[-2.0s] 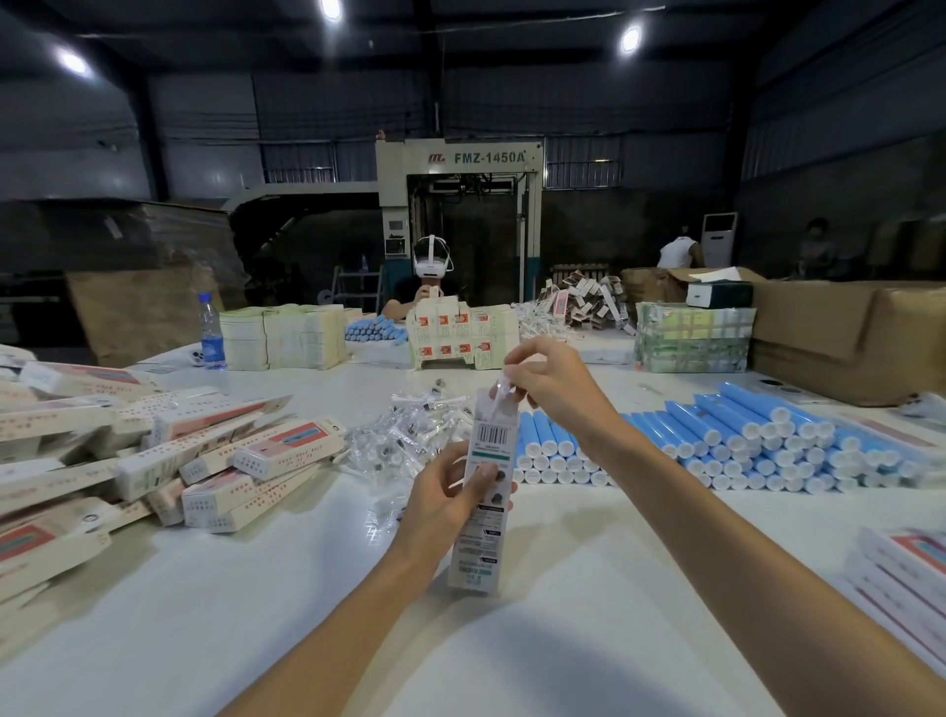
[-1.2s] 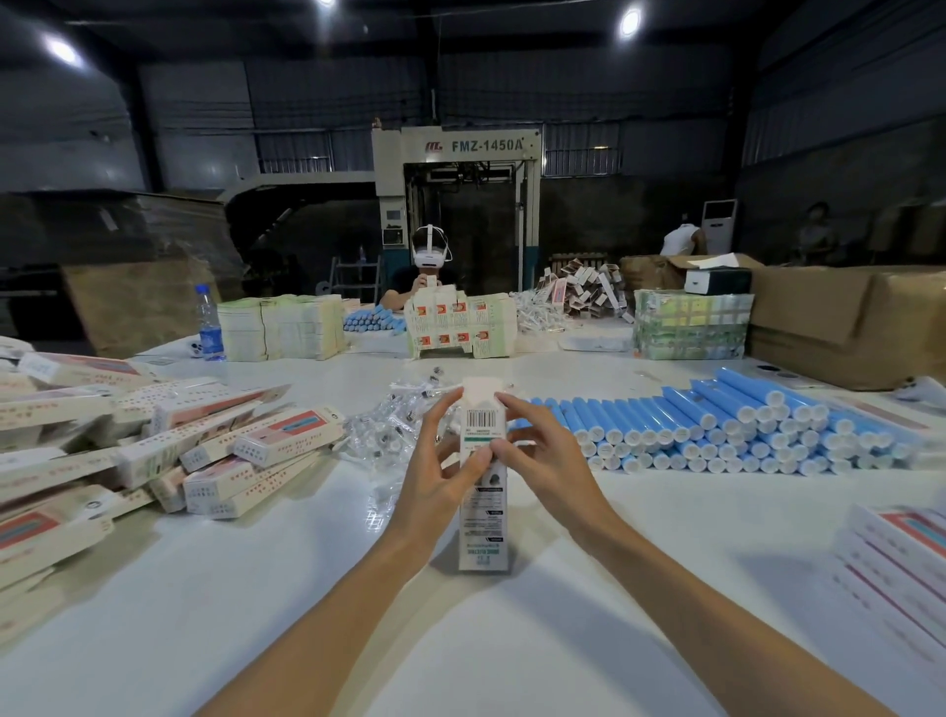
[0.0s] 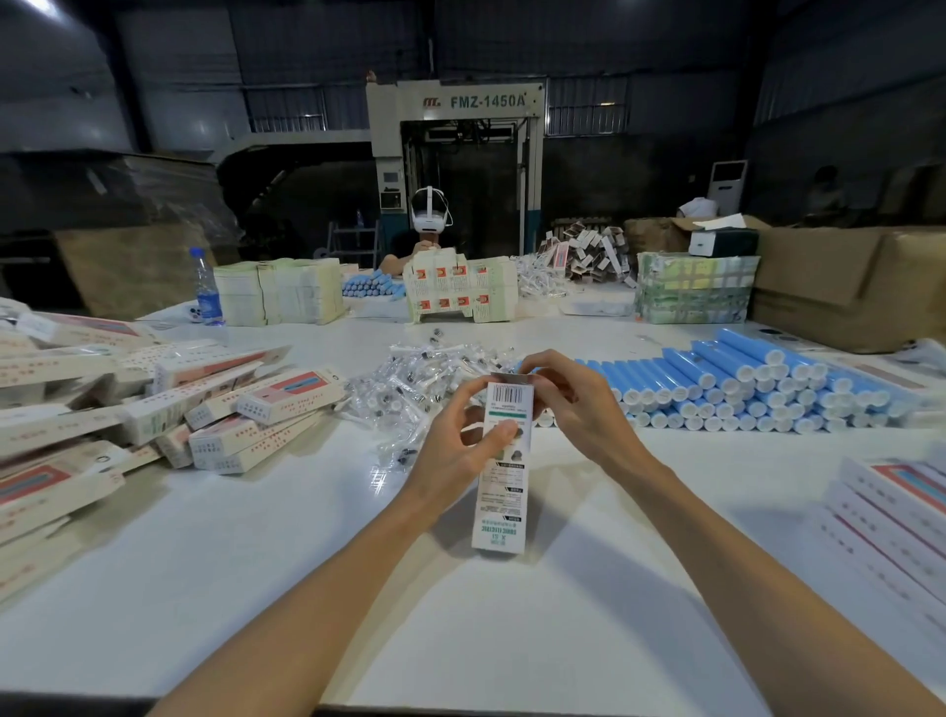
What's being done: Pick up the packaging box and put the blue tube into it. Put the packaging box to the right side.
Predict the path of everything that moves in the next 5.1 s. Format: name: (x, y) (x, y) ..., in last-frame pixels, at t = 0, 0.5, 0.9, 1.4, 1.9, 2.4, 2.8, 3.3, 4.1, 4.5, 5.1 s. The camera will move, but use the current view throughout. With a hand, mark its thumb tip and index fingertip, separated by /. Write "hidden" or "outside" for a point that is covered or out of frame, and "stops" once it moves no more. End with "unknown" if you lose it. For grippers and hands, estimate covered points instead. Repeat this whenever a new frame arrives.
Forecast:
white printed packaging box: (504, 464) (493, 458) (500, 460) (497, 463) (495, 466) (501, 454) (692, 472) outside outside stops
white printed packaging box: (291, 393) (291, 393) (291, 393) (291, 393) (291, 393) (291, 393) (291, 393) (291, 393) (291, 393) (291, 393) (321, 382)
left hand: (516, 422)/(501, 380) (508, 414)/(480, 367) (516, 417)/(491, 361) (511, 417)/(496, 372) (511, 420)/(493, 380) (507, 410)/(476, 375) (598, 408)/(568, 365) (600, 481)/(624, 462) (586, 457)/(598, 453) (412, 424)/(420, 406) (329, 406)/(295, 367)
right hand: (533, 377)/(523, 378) (516, 379)/(513, 380) (524, 378)/(519, 378) (516, 394)/(509, 376) (511, 391)/(502, 380) (517, 390)/(513, 375) (628, 395)/(615, 396) (923, 476)/outside (667, 404)/(659, 417) (506, 430)/(494, 436) (502, 436)/(488, 438)

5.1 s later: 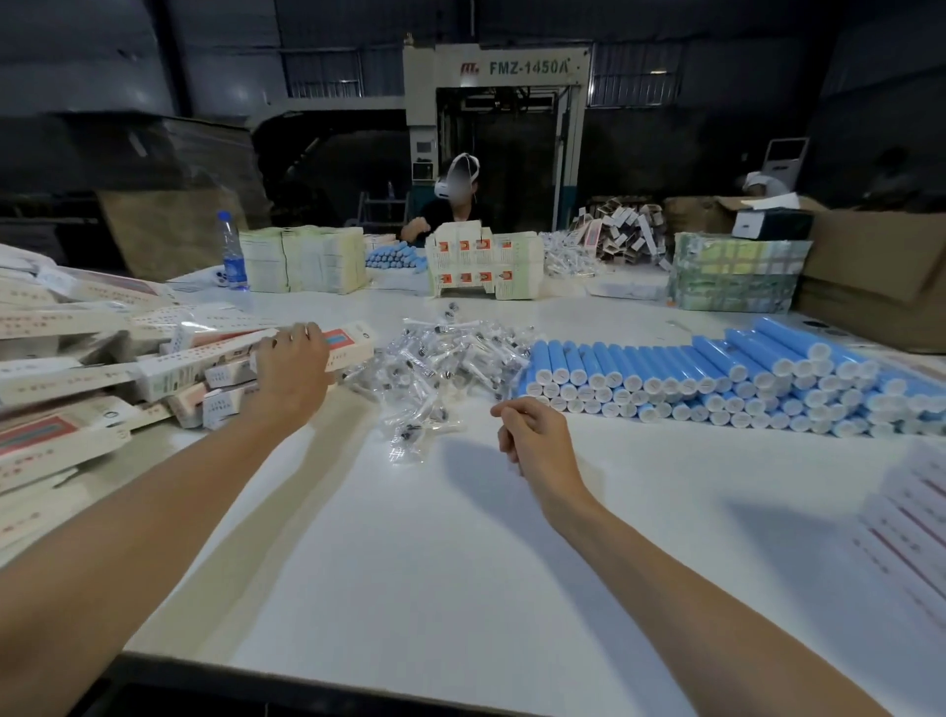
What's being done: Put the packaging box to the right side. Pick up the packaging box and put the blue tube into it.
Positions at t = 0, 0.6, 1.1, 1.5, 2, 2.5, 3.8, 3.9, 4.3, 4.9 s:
white printed packaging box: (328, 350) (520, 384) (537, 403) (550, 402) (529, 406) (532, 419) (442, 365) (460, 369) (530, 410) (535, 413)
blue tube with white end: hidden hidden hidden (765, 331) (642, 272) (590, 302) hidden hidden hidden hidden
small brush head in clear wrapper: hidden hidden hidden hidden hidden hidden (493, 370) (527, 362) (584, 279) (538, 325)
left hand: (336, 375)/(303, 334) (552, 370)/(544, 363) (536, 380)/(549, 389) (551, 382)/(556, 383) (535, 396)/(535, 386) (546, 401)/(534, 364) (439, 349)/(441, 331) (460, 355)/(466, 343) (538, 394)/(530, 378) (544, 396)/(540, 383)
right hand: (508, 416)/(494, 418) (574, 403)/(559, 399) (750, 333)/(771, 316) (778, 342)/(787, 321) (628, 282)/(631, 277) (577, 302)/(595, 272) (492, 401)/(491, 391) (529, 369)/(529, 361) (607, 266)/(623, 246) (539, 328)/(536, 330)

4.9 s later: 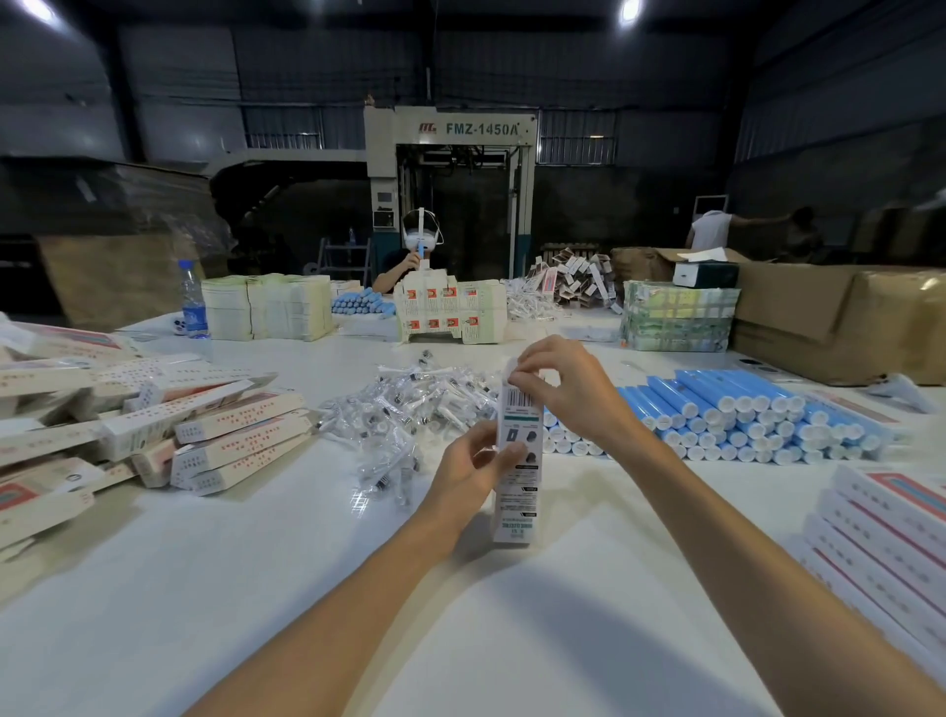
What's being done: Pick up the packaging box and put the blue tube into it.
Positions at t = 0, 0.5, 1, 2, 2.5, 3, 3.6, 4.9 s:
white printed packaging box: (519, 458) (528, 470) (533, 485) (540, 500) (537, 500) (535, 504) (534, 500) (631, 495)
left hand: (524, 440)/(518, 428) (535, 447)/(505, 386) (538, 459)/(519, 403) (546, 473)/(532, 413) (548, 474)/(531, 410) (548, 476)/(531, 397) (544, 471)/(528, 408) (597, 464)/(560, 401)
right hand: (516, 377)/(513, 378) (543, 415)/(542, 391) (542, 422)/(533, 414) (560, 388)/(567, 404) (557, 407)/(544, 401) (559, 411)/(543, 412) (565, 413)/(549, 405) (606, 428)/(576, 446)

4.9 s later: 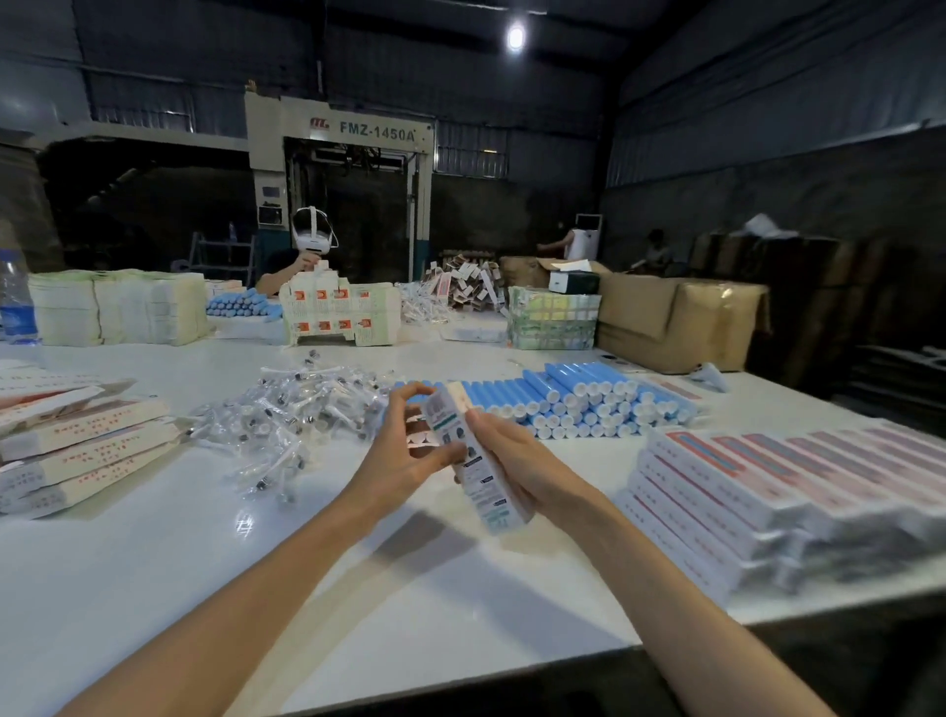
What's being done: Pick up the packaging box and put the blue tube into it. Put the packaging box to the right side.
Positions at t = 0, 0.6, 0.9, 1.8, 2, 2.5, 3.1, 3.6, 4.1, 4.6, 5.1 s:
white printed packaging box: (477, 457) (822, 404) (940, 451) (928, 449) (928, 449) hidden hidden hidden hidden hidden hidden
white printed packaging box: (84, 427) (84, 427) (84, 427) (84, 427) (84, 427) (84, 427) (112, 406) (293, 343) (323, 409) (349, 400) (353, 408)
blue tube with white end: hidden hidden hidden hidden hidden hidden hidden hidden hidden (545, 379) (428, 303)
left hand: (463, 442)/(431, 389) (581, 511)/(591, 491) (572, 496)/(590, 485) (524, 472)/(539, 470) (440, 475)/(457, 472) (167, 435)/(167, 418) (140, 417)/(106, 396) (285, 350)/(285, 368) (325, 407)/(359, 411) (383, 427)/(378, 409) (389, 432)/(382, 413)
right hand: (468, 409)/(446, 428) (796, 404)/(820, 400) (866, 437)/(881, 430) (670, 358)/(662, 357) (482, 377)/(469, 382) (349, 464)/(335, 469) (342, 465)/(328, 471) (351, 453)/(340, 457) (523, 375)/(522, 367) (539, 390)/(538, 384) (399, 324)/(430, 289)

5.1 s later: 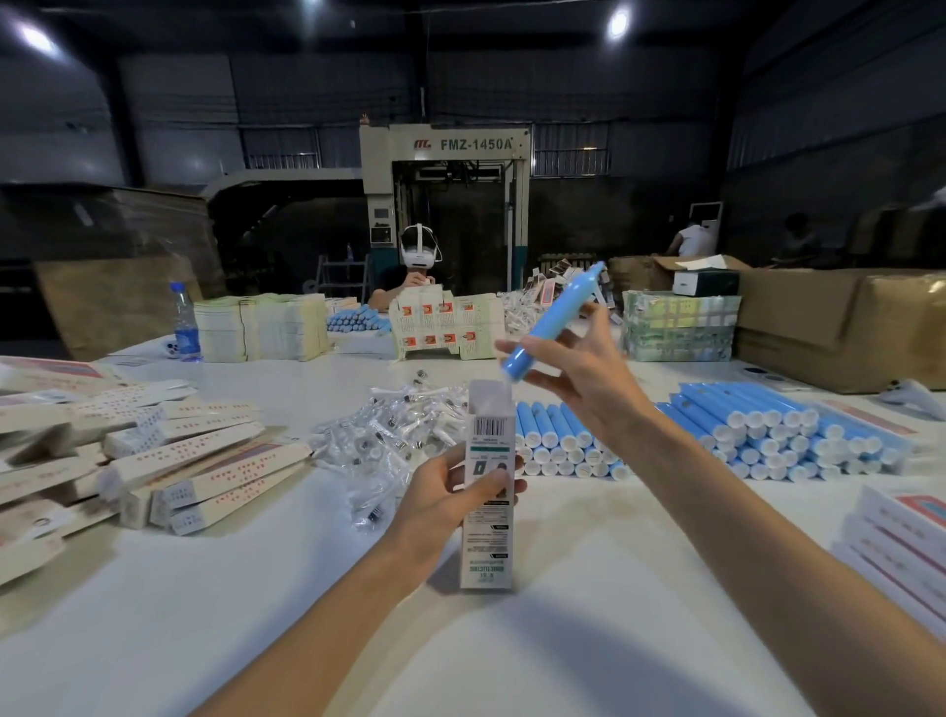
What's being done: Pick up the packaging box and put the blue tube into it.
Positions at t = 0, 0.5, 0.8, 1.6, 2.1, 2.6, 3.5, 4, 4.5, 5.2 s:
white printed packaging box: (488, 491) (463, 502) (436, 510) (444, 513) (449, 515) (477, 534) (482, 527) (493, 533) (494, 545) (498, 553)
blue tube with white end: (553, 321) (512, 356) (496, 392) hidden hidden hidden hidden hidden hidden hidden
small brush head in clear wrapper: hidden hidden hidden hidden (549, 414) (503, 388) hidden hidden hidden hidden
right hand: (520, 348)/(554, 305) (495, 372)/(500, 364) (483, 406)/(473, 395) unknown

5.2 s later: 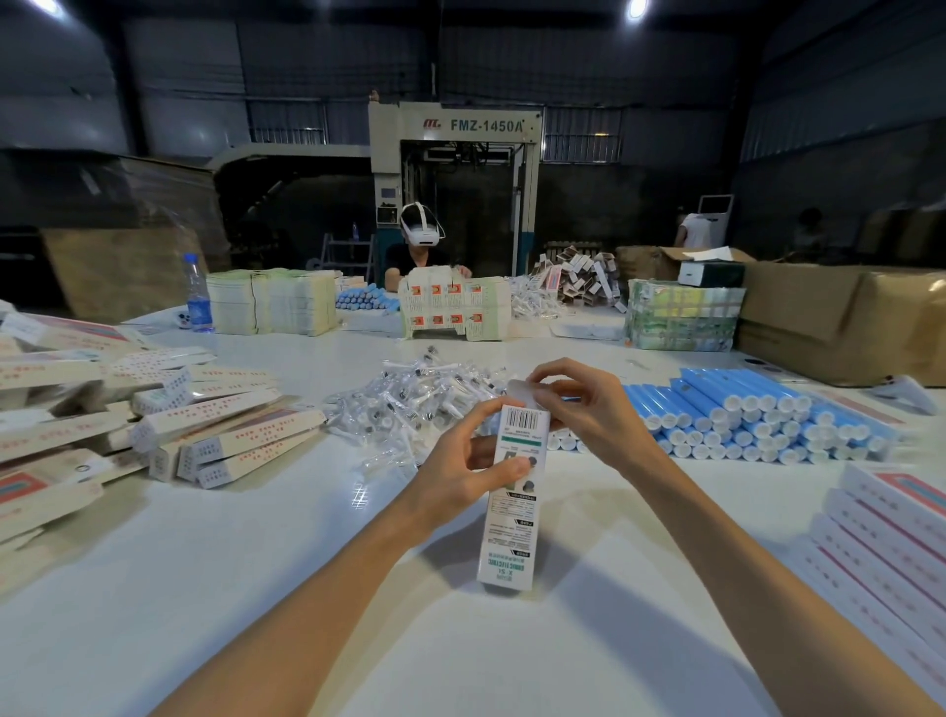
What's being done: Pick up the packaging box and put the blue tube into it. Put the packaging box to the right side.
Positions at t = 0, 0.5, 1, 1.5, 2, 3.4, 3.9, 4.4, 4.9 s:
white printed packaging box: (514, 494) (516, 494) (511, 491) (505, 492) (512, 477) outside outside hidden hidden
left hand: (528, 458)/(522, 403) (528, 460)/(515, 398) (524, 460)/(501, 400) (518, 456)/(504, 398) (513, 448)/(489, 399) (728, 540)/(753, 550) (677, 535)/(702, 539) (468, 463)/(464, 467) (302, 427)/(282, 412)
right hand: (537, 392)/(534, 388) (538, 387)/(530, 391) (533, 404)/(524, 401) (524, 420)/(512, 402) (528, 413)/(519, 395) outside outside (488, 437)/(484, 458) (484, 448)/(478, 468)

